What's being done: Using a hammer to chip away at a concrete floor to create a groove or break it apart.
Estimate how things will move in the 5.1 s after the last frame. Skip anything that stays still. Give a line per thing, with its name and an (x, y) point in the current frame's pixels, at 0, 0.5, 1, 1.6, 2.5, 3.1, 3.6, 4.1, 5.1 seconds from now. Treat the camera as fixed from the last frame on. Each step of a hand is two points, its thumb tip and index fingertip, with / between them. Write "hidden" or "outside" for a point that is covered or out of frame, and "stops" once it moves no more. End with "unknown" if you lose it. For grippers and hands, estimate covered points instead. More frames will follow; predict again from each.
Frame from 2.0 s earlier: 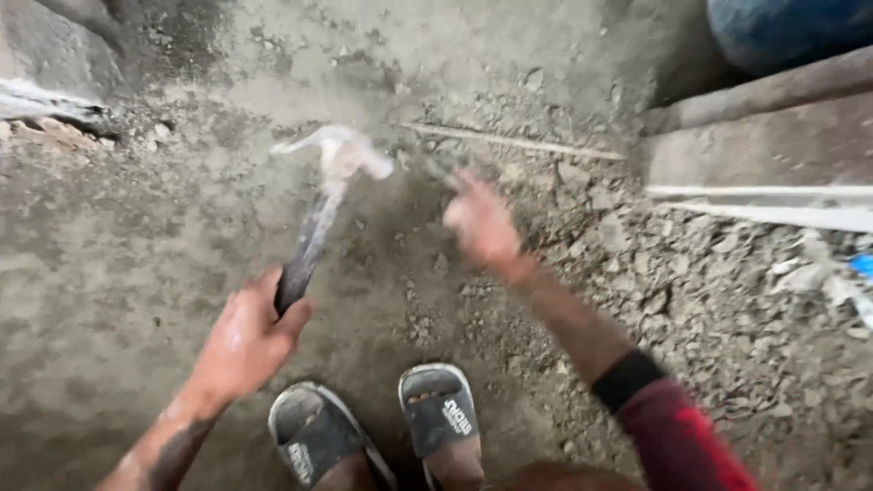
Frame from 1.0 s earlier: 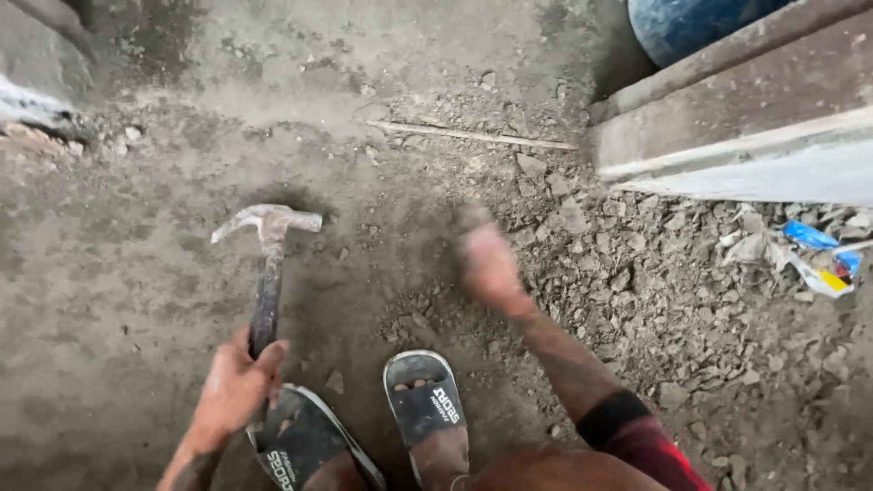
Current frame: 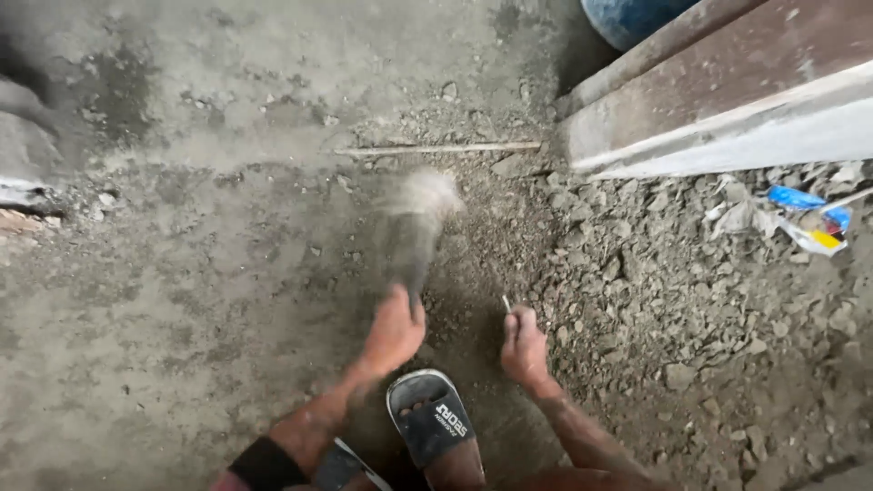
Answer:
claw hammer: (412, 252) (263, 217) (381, 270) (311, 295) (295, 267) (352, 287) (346, 277) (319, 278) (307, 283)
long metal nail: (507, 307) (492, 306) (504, 288) (396, 251) (404, 240) (411, 244) (416, 241) (422, 250) (426, 251)
left hand: (413, 293)/(407, 301) (395, 273)/(391, 280) (396, 332)/(365, 321) (314, 346)/(333, 369) (332, 312)/(343, 354) (361, 338)/(355, 371) (356, 331)/(361, 363) (350, 327)/(349, 354) (363, 335)/(363, 358)
right hand: (507, 317)/(510, 313) (497, 317)/(497, 313) (503, 298)/(502, 291) (405, 248)/(416, 243) (405, 244)/(425, 247) (405, 241)/(426, 245) (416, 244)/(419, 245) (414, 245)/(425, 250) (421, 249)/(426, 251)

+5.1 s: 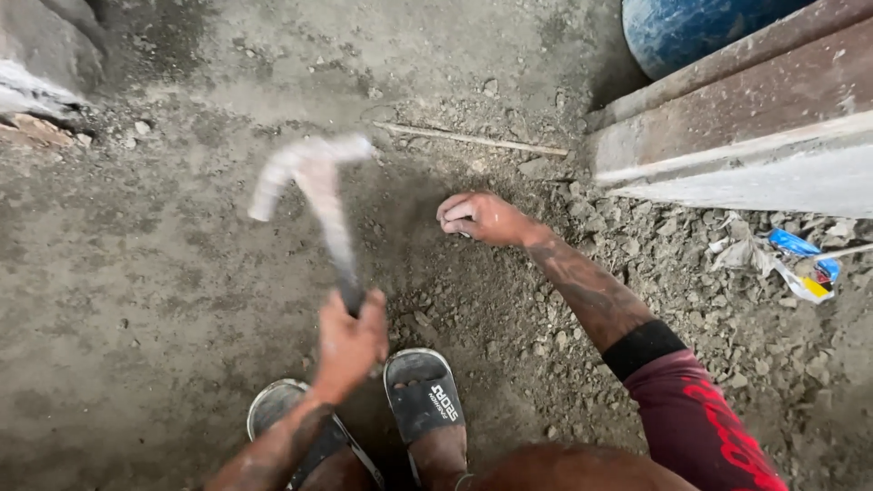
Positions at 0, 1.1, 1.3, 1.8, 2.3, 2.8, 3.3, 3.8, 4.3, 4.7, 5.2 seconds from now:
claw hammer: (337, 239) (366, 255) (373, 265) (333, 267) (364, 203) (361, 188) (380, 202) (386, 220) (405, 244) (355, 207) (381, 227)
long metal nail: (456, 228) (453, 227) (449, 224) (511, 220) (465, 208) (463, 212) stops
left hand: (383, 299)/(380, 321) (386, 316)/(387, 336) (392, 315)/(396, 328) (364, 322)/(361, 331) (382, 265)/(376, 290) (389, 262)/(355, 249) (396, 275)/(380, 277) (387, 278)/(377, 294) (402, 292)/(393, 314) (386, 275)/(376, 287) (391, 287)/(391, 301)
right hand: (443, 230)/(446, 234) (446, 236)/(450, 234) (446, 237)/(448, 231) (499, 221)/(496, 220) (459, 209)/(456, 206) (456, 211)/(451, 214) (452, 214)/(449, 212) (448, 216)/(445, 215) (449, 220)/(449, 218) stops

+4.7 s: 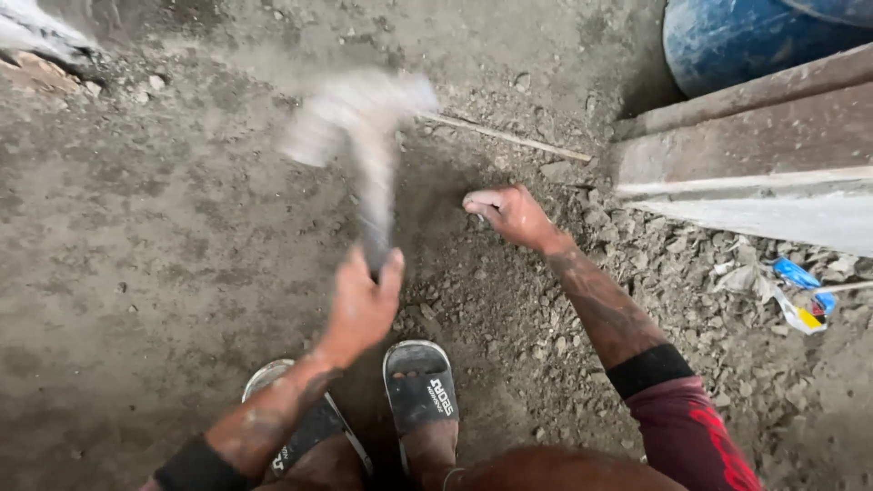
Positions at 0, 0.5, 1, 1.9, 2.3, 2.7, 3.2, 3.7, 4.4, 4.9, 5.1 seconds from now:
claw hammer: (375, 191) (399, 214) (376, 223) (399, 233) (424, 265) (410, 245) (422, 264) (394, 194) (420, 221) (422, 218) (388, 169)
long metal nail: (476, 211) (475, 211) (502, 202) (488, 223) (486, 225) (484, 226) (489, 229) (478, 195) stops
left hand: (401, 265)/(388, 275) (404, 277)/(402, 291) (382, 291)/(380, 301) (395, 296)/(391, 316) (424, 320)/(409, 333) (432, 311)/(420, 322) (415, 319)/(404, 328) (410, 265)/(394, 275) (412, 288)/(399, 284) (415, 284)/(400, 281) (404, 250)/(383, 250)
right hand: (469, 212)/(464, 211) (469, 212)/(466, 215) (504, 215)/(508, 223) (481, 224)/(479, 223) (474, 224)/(486, 234) (474, 229)/(480, 230) (482, 226)/(485, 231) (477, 196)/(465, 190) (469, 201)/(470, 202) (469, 200)/(472, 203) (468, 194)/(467, 197)

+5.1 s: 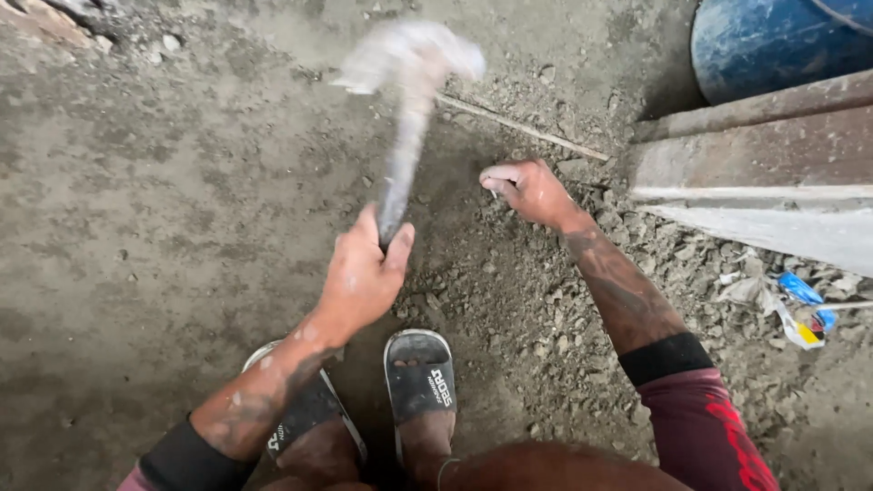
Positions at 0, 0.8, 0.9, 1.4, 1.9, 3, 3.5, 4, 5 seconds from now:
claw hammer: (406, 150) (417, 168) (416, 167) (417, 192) (441, 183) (366, 228) (376, 220) (489, 127) (518, 154)
long metal nail: (491, 188) (496, 195) (493, 195) (493, 201) (560, 187) hidden (525, 221) (522, 208) (515, 211)
left hand: (417, 236)/(394, 234) (423, 243)/(403, 245) (432, 246)/(406, 242) (426, 263)/(412, 265) (437, 253)/(417, 267) (373, 279)/(370, 293) (371, 265)/(365, 289) (448, 199)/(422, 206) (493, 173)/(468, 184)
right hand: (484, 183)/(482, 187) (489, 193)/(487, 194) (488, 195)/(486, 195) (482, 201)/(479, 198) (565, 175)/(559, 174) (554, 215)/(555, 214) (531, 209)/(528, 213) (522, 201)/(519, 208) (511, 203)/(509, 202)

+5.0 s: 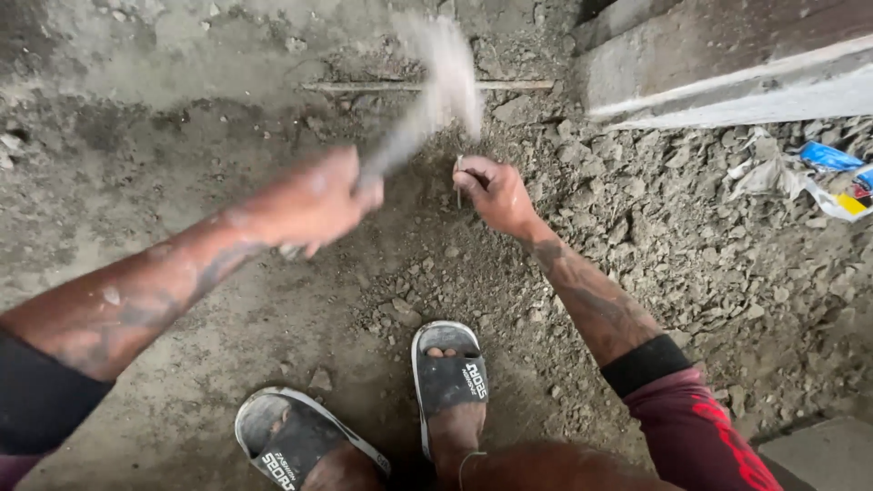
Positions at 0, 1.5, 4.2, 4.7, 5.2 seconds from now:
claw hammer: (402, 143) (389, 99) (304, 259) (303, 262) (312, 255)
left hand: (378, 178)/(359, 197) (365, 199)/(348, 207) (317, 320)/(301, 327) (319, 324)/(298, 339) (322, 311)/(321, 308)
right hand: (451, 175)/(450, 174) (452, 179)/(454, 181) (484, 164)/(501, 144) (489, 142)/(480, 125) (529, 202)/(521, 198)

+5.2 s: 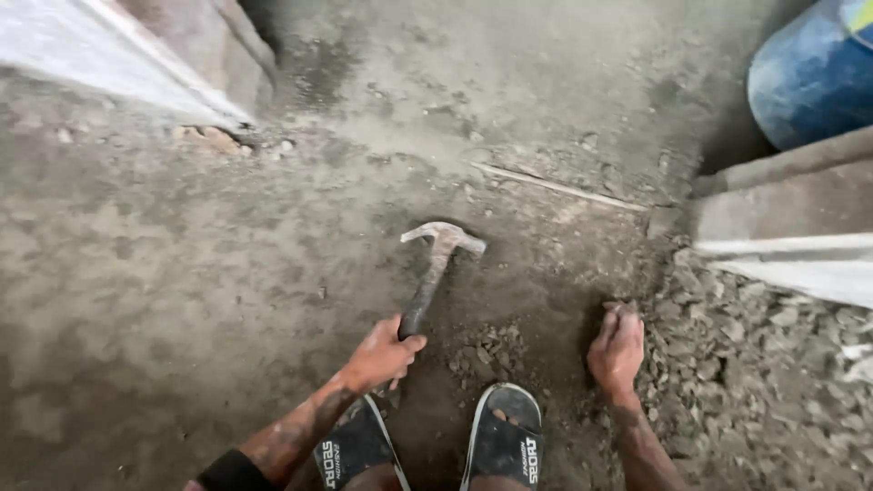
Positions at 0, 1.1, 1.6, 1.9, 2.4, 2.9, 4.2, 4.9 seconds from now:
claw hammer: (428, 289) (415, 201) outside (402, 198) (192, 169) (393, 195) (259, 159) (360, 216)
left hand: (421, 336)/(416, 336) (429, 243)/(425, 253) (7, 193)/(76, 209) (414, 235)/(410, 246) (273, 240)/(277, 268) (404, 232)/(401, 240) (316, 237)/(311, 243) (382, 264)/(368, 280)

